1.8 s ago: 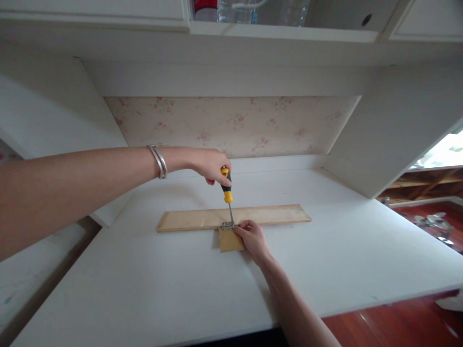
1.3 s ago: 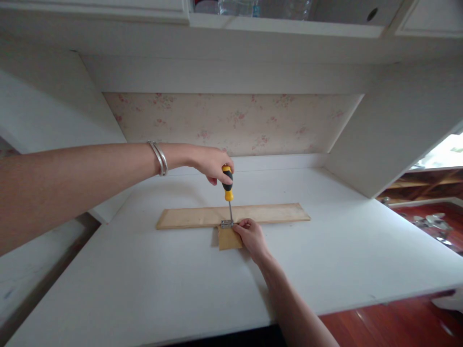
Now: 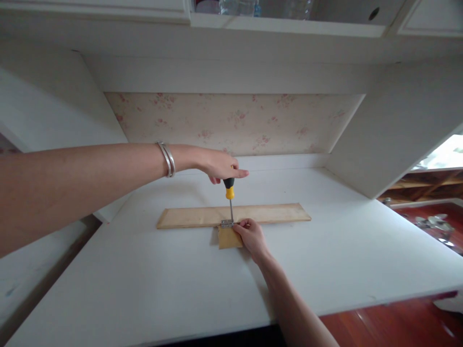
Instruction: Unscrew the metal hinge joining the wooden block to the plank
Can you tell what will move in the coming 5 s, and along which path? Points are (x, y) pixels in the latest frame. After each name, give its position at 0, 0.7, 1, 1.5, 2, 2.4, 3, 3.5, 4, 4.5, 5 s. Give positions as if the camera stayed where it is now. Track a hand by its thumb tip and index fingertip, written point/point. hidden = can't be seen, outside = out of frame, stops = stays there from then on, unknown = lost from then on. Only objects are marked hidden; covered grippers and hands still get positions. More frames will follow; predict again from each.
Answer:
left hand: (243, 180)/(235, 178) (232, 186)/(233, 179) (229, 186)/(235, 176) (228, 185)/(237, 173) (232, 185)/(231, 177) (235, 182)/(231, 178) (232, 184)/(236, 175) (235, 183)/(232, 178) stops

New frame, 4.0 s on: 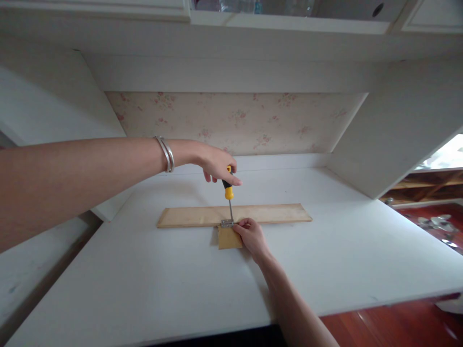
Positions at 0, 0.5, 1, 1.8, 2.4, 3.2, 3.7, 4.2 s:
yellow and black screwdriver: (229, 191) (230, 190) (230, 192) (229, 191) (230, 192) (224, 190) (220, 183) (181, 187)
left hand: (237, 185)/(234, 178) (234, 184)/(236, 176) (236, 186)/(235, 181) (232, 184)/(233, 178) (236, 182)/(235, 176) (228, 185)/(229, 179) (228, 167)/(217, 171) (164, 181)/(166, 196)
right hand: (235, 226)/(239, 227) (235, 225)/(239, 227) (235, 226)/(240, 227) (235, 226)/(239, 227) (235, 226)/(240, 227) (235, 226)/(235, 218) (235, 226)/(232, 219) (237, 228)/(237, 221)

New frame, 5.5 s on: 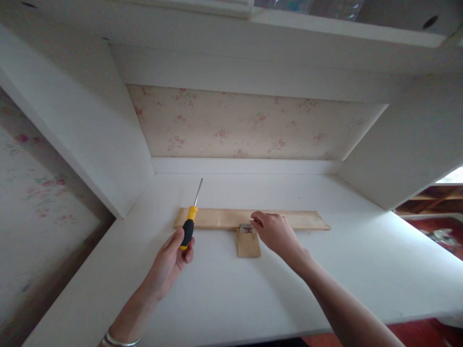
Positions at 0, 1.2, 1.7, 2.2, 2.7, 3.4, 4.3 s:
yellow and black screwdriver: (191, 217) (176, 212) (170, 208) (201, 205) (243, 187) (250, 197) (250, 197)
small metal screw: (252, 222) (187, 189) (192, 183) stops
left hand: (184, 232)/(189, 236) (177, 225)/(178, 230) (175, 225)/(176, 226) (183, 187)/(185, 191) (248, 162)/(241, 168) (256, 175)/(250, 179) (257, 176)/(250, 178)
right hand: (254, 222)/(252, 224) (191, 193)/(189, 187) (263, 217)/(261, 221) (257, 229)/(265, 235) (256, 228)/(262, 232) (254, 231)/(260, 233) (254, 229)/(258, 231)

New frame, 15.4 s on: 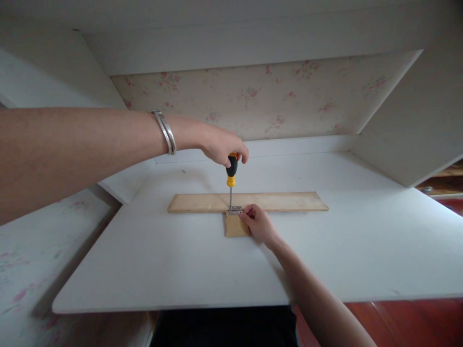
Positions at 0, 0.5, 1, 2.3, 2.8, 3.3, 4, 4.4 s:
left hand: (233, 169)/(248, 163) (234, 171)/(241, 165) (241, 165)/(239, 162) (241, 167)/(239, 161) (242, 166)/(236, 167) (247, 159)/(229, 164) (235, 173)/(221, 172) (233, 166)/(219, 169)

